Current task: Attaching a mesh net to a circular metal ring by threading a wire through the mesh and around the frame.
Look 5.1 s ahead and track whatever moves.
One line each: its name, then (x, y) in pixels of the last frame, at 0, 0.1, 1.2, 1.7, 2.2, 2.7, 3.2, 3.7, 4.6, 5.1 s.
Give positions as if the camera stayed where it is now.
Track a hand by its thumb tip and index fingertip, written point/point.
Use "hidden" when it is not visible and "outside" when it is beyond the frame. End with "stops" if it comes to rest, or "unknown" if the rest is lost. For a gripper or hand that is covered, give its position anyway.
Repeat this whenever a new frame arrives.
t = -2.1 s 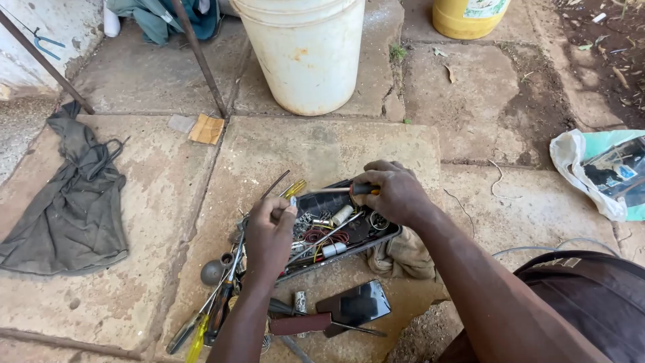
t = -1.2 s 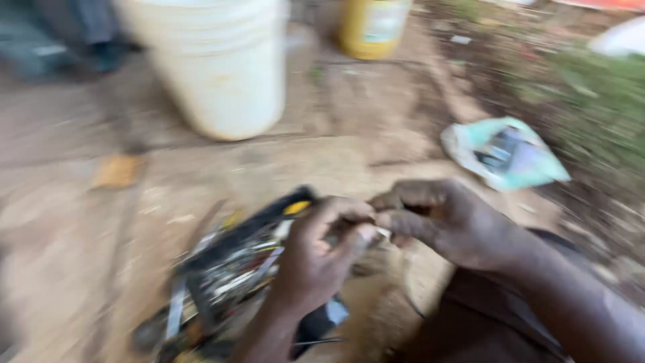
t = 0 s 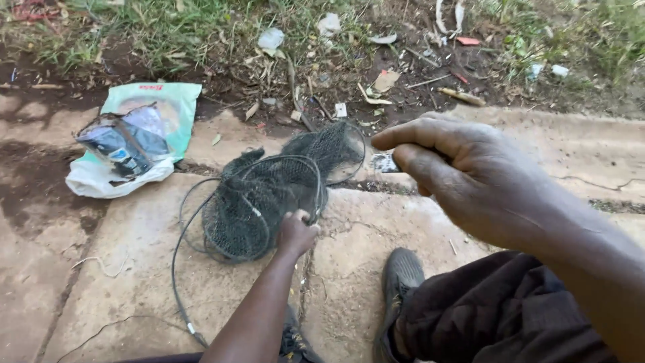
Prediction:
small metal blade: hidden hidden (499, 174) (539, 176) (580, 179) outside outside outside hidden hidden
dark green mesh net: (272, 197) (272, 197) (272, 197) (382, 228) (387, 231) (392, 232) (393, 225) (389, 217) (410, 216) (405, 225)
large dark metal ring: (247, 247) (253, 240) (389, 226) (415, 223) (471, 221) (503, 248) (525, 236) (522, 237) (404, 252) (421, 238)
left hand: (316, 229)/(309, 221) (318, 226)/(316, 226) (511, 238)/(512, 224) (344, 217)/(329, 197) (342, 221)/(344, 220) (367, 228)/(359, 215) (369, 193)/(373, 180) (401, 187)/(403, 180) (451, 213)/(444, 210) (435, 220)/(450, 208)
right hand: (407, 163)/(377, 152) (411, 146)/(386, 152) (471, 179)/(477, 188) (475, 197)/(480, 194) (545, 183)/(549, 193) (606, 218)/(626, 230) (625, 229)/outside outside (440, 220)/(444, 223) (497, 187)/(500, 186)

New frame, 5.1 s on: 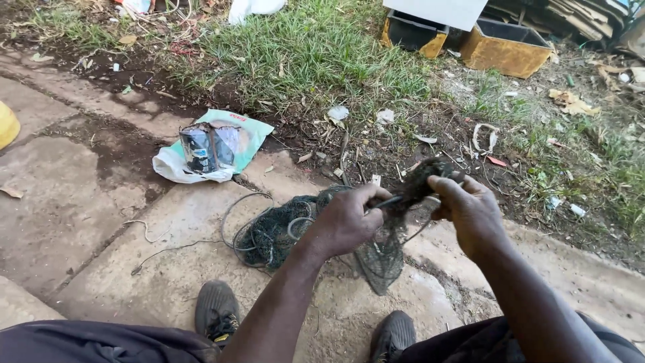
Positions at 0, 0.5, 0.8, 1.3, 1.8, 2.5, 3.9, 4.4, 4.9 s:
small metal blade: hidden hidden hidden hidden (419, 211) (415, 204) (409, 198) (396, 193) (391, 195)
dark green mesh net: (353, 232) (358, 244) (362, 237) (335, 234) (347, 233) (369, 234) (372, 234) (376, 234) (380, 240)
large dark metal ring: (363, 237) (353, 246) (340, 234) (367, 248) (351, 226) (360, 246) (363, 244) (367, 244) (371, 252)
left hand: (375, 217)/(388, 203) (370, 204)/(369, 202) (349, 174)/(346, 166) (370, 191)/(372, 218) (355, 214)/(350, 194) (370, 200)/(371, 204) (377, 197)/(374, 192) stops
right hand: (427, 178)/(429, 177) (417, 220)/(431, 213) (401, 235)/(413, 220) (367, 247)/(370, 222) (395, 226)/(393, 201) (405, 217)/(400, 202) (414, 206)/(408, 195) (398, 207)/(398, 197) (398, 208)/(397, 199)

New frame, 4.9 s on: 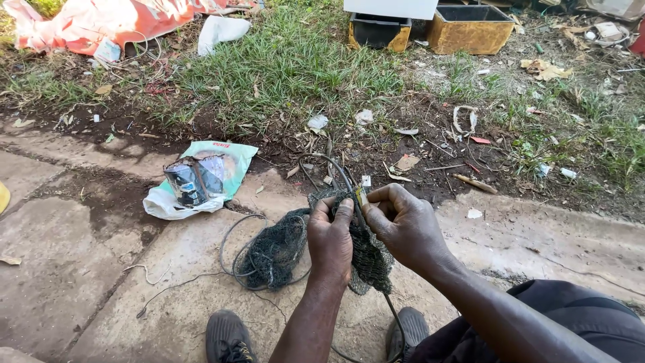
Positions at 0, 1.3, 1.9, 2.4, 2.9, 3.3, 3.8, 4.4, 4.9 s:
dark green mesh net: (355, 245) (355, 248) (356, 251) (354, 248) (355, 251) (350, 255) (354, 251) (359, 257) (362, 258)
large dark metal ring: (353, 257) (340, 248) (345, 244) (343, 242) (341, 230) (350, 253) (354, 242) (348, 252) (344, 248)
left hand: (347, 199)/(344, 198) (351, 205)/(349, 201) (349, 203)/(351, 197) (347, 202)/(351, 197) (353, 209)/(354, 202) (346, 211)/(344, 204) (341, 202)/(339, 192) (351, 209)/(353, 203) (358, 212)/(362, 210)
right hand: (370, 209)/(369, 200) (361, 220)/(365, 209) (362, 214)/(366, 204) (362, 211)/(366, 201) (359, 201)/(364, 192) (354, 218)/(355, 211) (378, 207)/(375, 197) (362, 211)/(363, 201) (362, 201)/(366, 192)

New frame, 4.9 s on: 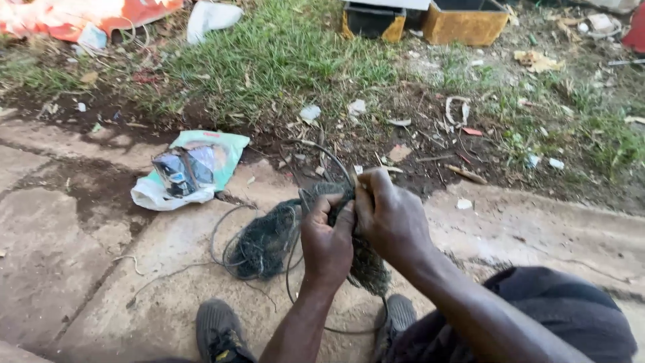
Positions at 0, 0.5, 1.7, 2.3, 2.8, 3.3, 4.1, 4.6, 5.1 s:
small metal blade: (355, 179) (355, 184) (355, 193) (369, 183) (369, 193) (360, 197) (358, 191) (347, 193) (362, 186)
dark green mesh net: (356, 247) (353, 240) (351, 234) (349, 234) (351, 233) (348, 236) (349, 235) (344, 238) (349, 235)
left hand: (352, 201)/(355, 199) (349, 199)/(352, 195) (344, 204)/(341, 196) (335, 195)/(345, 188) (342, 209)/(328, 201) (348, 208)/(343, 189) (340, 201)/(340, 191) (334, 199)/(333, 192) (336, 197)/(335, 188)
right hand: (356, 191)/(360, 182) (358, 198)/(357, 193) (357, 209)/(362, 205) (375, 202)/(373, 190) (373, 212)/(369, 183) (363, 218)/(364, 184) (363, 211)/(361, 176) (353, 213)/(349, 176) (367, 207)/(366, 168)

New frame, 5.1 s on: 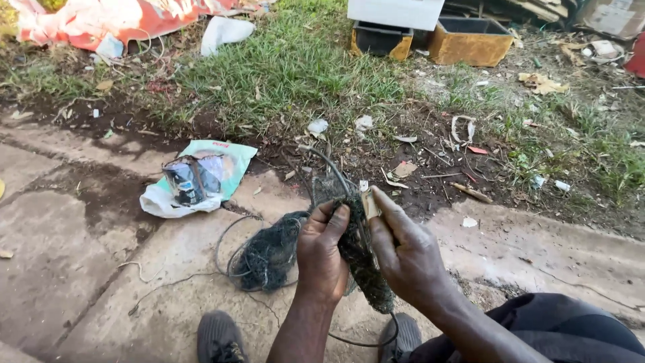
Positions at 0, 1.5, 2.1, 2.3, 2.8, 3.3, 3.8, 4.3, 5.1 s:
small metal blade: (370, 205) (363, 203) (365, 208) (373, 205) (374, 211) (369, 208) (369, 220) (361, 217) (361, 211)
left hand: (344, 214)/(343, 204) (350, 221)/(347, 210) (353, 221)/(352, 211) (352, 221)/(357, 210) (351, 219)/(349, 207) (353, 221)/(352, 211) (352, 227)/(351, 218) (348, 224)/(350, 216) (345, 224)/(346, 216)
right hand: (374, 226)/(375, 187) (370, 226)/(369, 188) (371, 230)/(371, 193) (376, 227)/(377, 190) (378, 232)/(377, 195) (372, 229)/(371, 192) (372, 242)/(370, 200) (368, 242)/(366, 202) (362, 231)/(363, 192)

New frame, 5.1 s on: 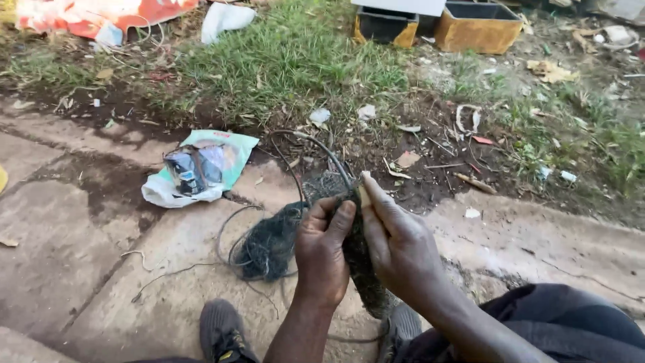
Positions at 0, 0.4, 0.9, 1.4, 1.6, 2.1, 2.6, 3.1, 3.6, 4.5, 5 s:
small metal blade: (364, 196) (366, 203) (365, 196) (368, 188) (418, 160) (412, 182) (401, 188) (413, 171) (395, 185) (375, 193) (384, 184)
dark green mesh net: (356, 248) (356, 245) (355, 243) (360, 240) (367, 227) (369, 235) (365, 243) (372, 241) (364, 244) (360, 251) (344, 248)
large dark metal ring: (341, 237) (347, 236) (348, 230) (352, 228) (357, 223) (360, 235) (343, 244) (374, 262) (373, 258) (366, 225) (339, 253)
left hand: (348, 209)/(349, 201) (348, 207)/(349, 200) (349, 206)/(348, 196) (355, 207)/(358, 199) (355, 206)/(361, 200) (366, 213)/(365, 198) (366, 205)/(369, 213) (366, 214)/(371, 210) (347, 200)/(352, 201) (377, 216)/(368, 208) (336, 231)/(342, 227)
right hand: (366, 216)/(366, 177) (370, 229)/(371, 187) (369, 224)/(369, 184) (370, 211)/(370, 172) (420, 185)/(429, 142) (417, 195)/(411, 192) (408, 199)/(387, 199) (418, 187)/(410, 187) (403, 199)/(393, 202) (393, 208)/(388, 203) (404, 198)/(397, 182)

